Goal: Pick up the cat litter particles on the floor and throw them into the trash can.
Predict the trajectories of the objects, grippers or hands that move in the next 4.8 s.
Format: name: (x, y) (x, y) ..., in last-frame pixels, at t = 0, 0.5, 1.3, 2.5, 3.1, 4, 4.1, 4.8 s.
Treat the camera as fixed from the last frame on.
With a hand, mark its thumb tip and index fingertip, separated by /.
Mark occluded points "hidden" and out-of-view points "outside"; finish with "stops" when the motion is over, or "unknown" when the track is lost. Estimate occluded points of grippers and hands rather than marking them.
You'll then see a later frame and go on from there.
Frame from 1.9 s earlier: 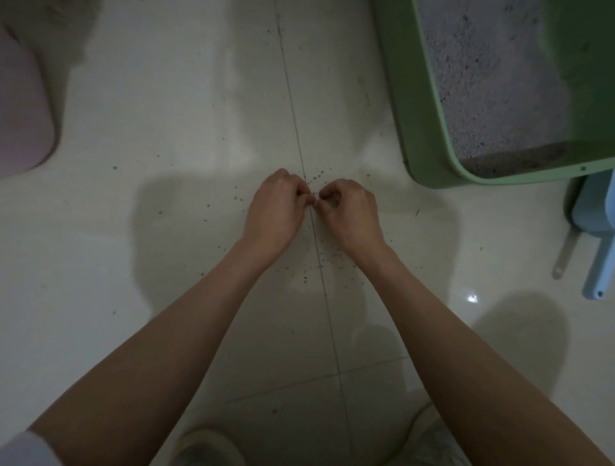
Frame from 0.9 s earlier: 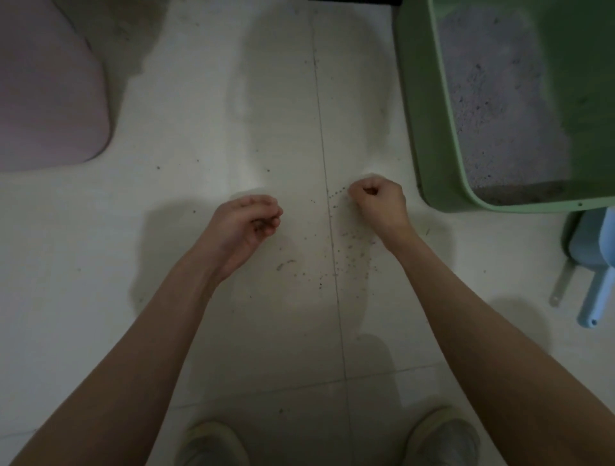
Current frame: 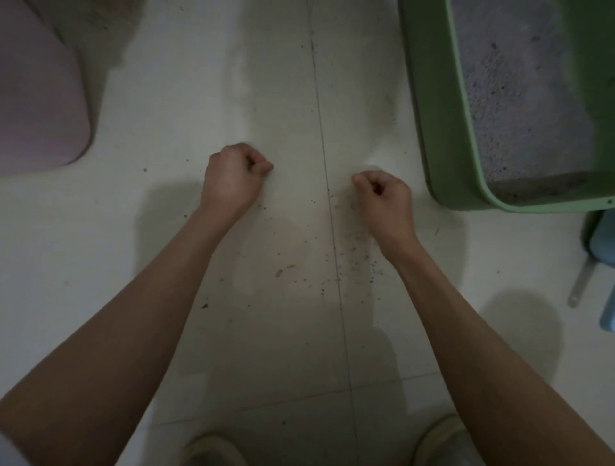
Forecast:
grey cat litter particles: (354, 231) (363, 201) (355, 212) (389, 215) (357, 227) (399, 212) (395, 215) (358, 237)
left hand: (265, 159)/(263, 163) (198, 203)/(203, 195) (229, 209)/(226, 205) (266, 207)/(258, 202) (245, 204)/(246, 216) (266, 199)/(267, 202) (263, 200)/(267, 207) (265, 228)/(260, 223)
right hand: (354, 176)/(350, 188) (353, 178)/(350, 185) (342, 187)/(354, 195) (382, 200)/(393, 207) (355, 198)/(353, 200) (394, 201)/(399, 196) (399, 204)/(399, 201) (363, 197)/(361, 212)

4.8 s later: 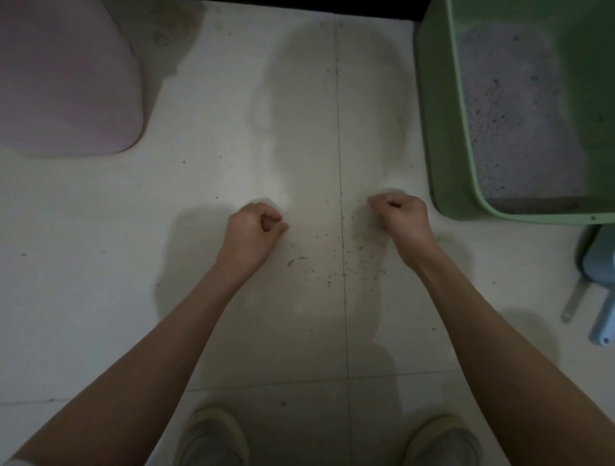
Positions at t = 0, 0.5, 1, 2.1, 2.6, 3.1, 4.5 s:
grey cat litter particles: (365, 235) (352, 236) (347, 257) (348, 274) (336, 266) (315, 256) (363, 251)
left hand: (282, 221)/(278, 216) (290, 216)/(285, 220) (221, 243)/(222, 240) (255, 260)/(253, 266) (282, 267)/(281, 264) (295, 258)/(290, 257) (291, 254)/(285, 255)
right hand: (372, 201)/(369, 213) (352, 212)/(352, 213) (334, 240)/(334, 242) (326, 280)/(337, 274) (320, 267)/(323, 264) (311, 257)/(312, 250) (383, 251)/(378, 253)

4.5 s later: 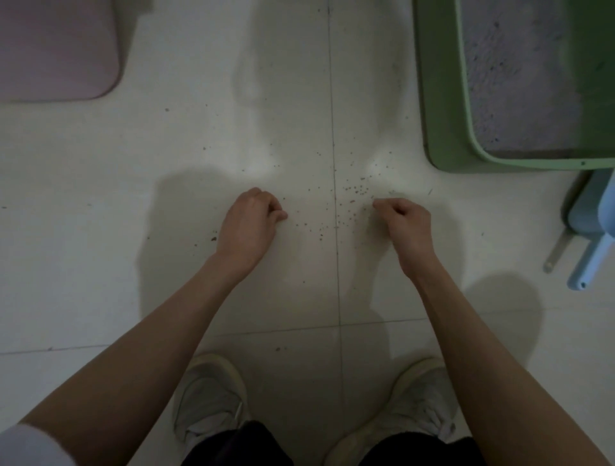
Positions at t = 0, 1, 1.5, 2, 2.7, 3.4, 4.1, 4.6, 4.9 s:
grey cat litter particles: (356, 204) (390, 216) (354, 198) (376, 207) (361, 201) (364, 201) (345, 196) (419, 227) (372, 205)
left hand: (283, 207)/(276, 209) (306, 196)/(310, 198) (336, 197)/(333, 193) (346, 198)/(340, 198) (307, 196)/(323, 193) (328, 198)/(320, 188) (327, 196)/(318, 197) (328, 190)/(337, 184) (356, 186)/(353, 186)
right hand: (375, 203)/(370, 206) (386, 204)/(386, 200) (348, 209)/(350, 206) (391, 205)/(396, 204) (353, 217)/(357, 209) (373, 215)/(372, 218) (337, 196)/(338, 197) (418, 215)/(424, 213) (400, 226)/(394, 233)

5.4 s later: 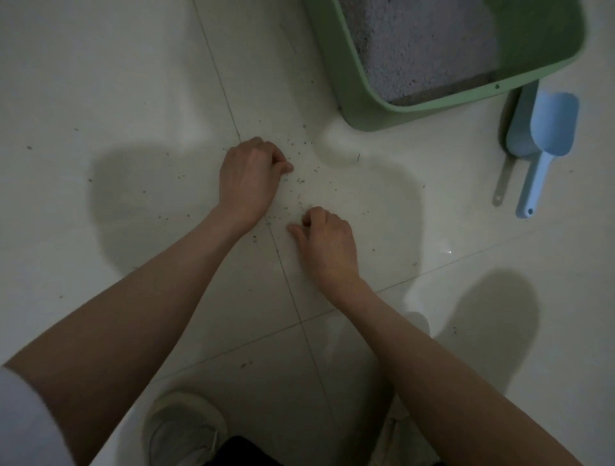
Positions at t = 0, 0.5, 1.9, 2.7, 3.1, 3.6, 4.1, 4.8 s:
grey cat litter particles: (299, 183) (289, 180) outside hidden hidden (283, 184) stops
left hand: (289, 157)/(279, 157) (245, 158)/(249, 175) unknown
right hand: (290, 224)/(307, 230) (308, 233)/(303, 246) outside unknown

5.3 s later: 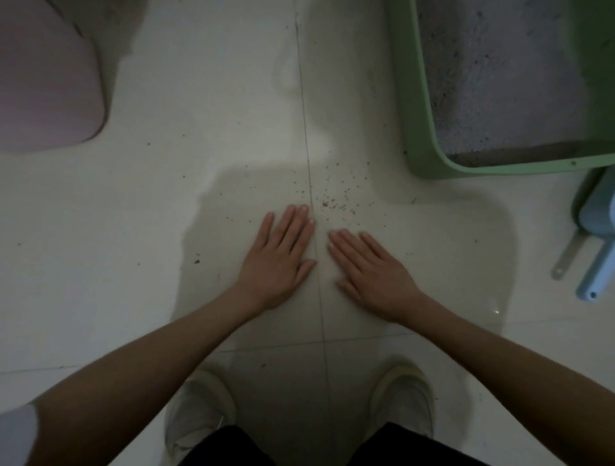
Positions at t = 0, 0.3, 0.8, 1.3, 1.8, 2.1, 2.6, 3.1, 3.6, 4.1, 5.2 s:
grey cat litter particles: (332, 204) (336, 200) (327, 203) (331, 207) (330, 207) (329, 207) (327, 206) (335, 207) (322, 203) (321, 195) (324, 213)
left hand: (311, 257)/(306, 219) (282, 196)/(274, 155) (311, 222)/(304, 187) (314, 216)/(324, 186) (280, 205)/(278, 171) (296, 229)/(309, 191) (324, 209)/(318, 188) (316, 199)/(322, 189) (250, 178)/(246, 189) (178, 161)/(182, 175) unknown
right hand: (335, 270)/(335, 240) (357, 228)/(372, 198) (343, 213)/(357, 179) (349, 221)/(345, 187) (328, 222)/(321, 194) (374, 204)/(369, 187) (369, 201)/(355, 191) (349, 205)/(344, 196) (331, 197)/(330, 200) (306, 167)/(302, 173) outside

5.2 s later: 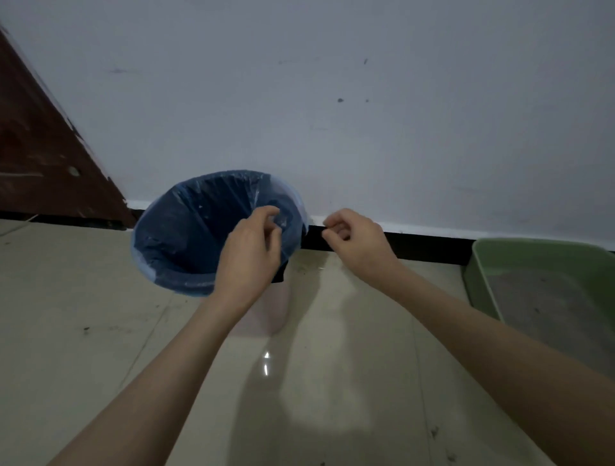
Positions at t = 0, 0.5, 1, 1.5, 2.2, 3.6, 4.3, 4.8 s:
left hand: (277, 225)/(279, 207) (421, 407)/(421, 384) (422, 464)/(414, 432) (356, 408)/(343, 373) (400, 432)/(388, 399) (399, 438)/(393, 408) outside/(416, 446) outside
right hand: (324, 227)/(322, 226) (477, 422)/(467, 401) outside (456, 459)/(456, 416) outside outside outside outside

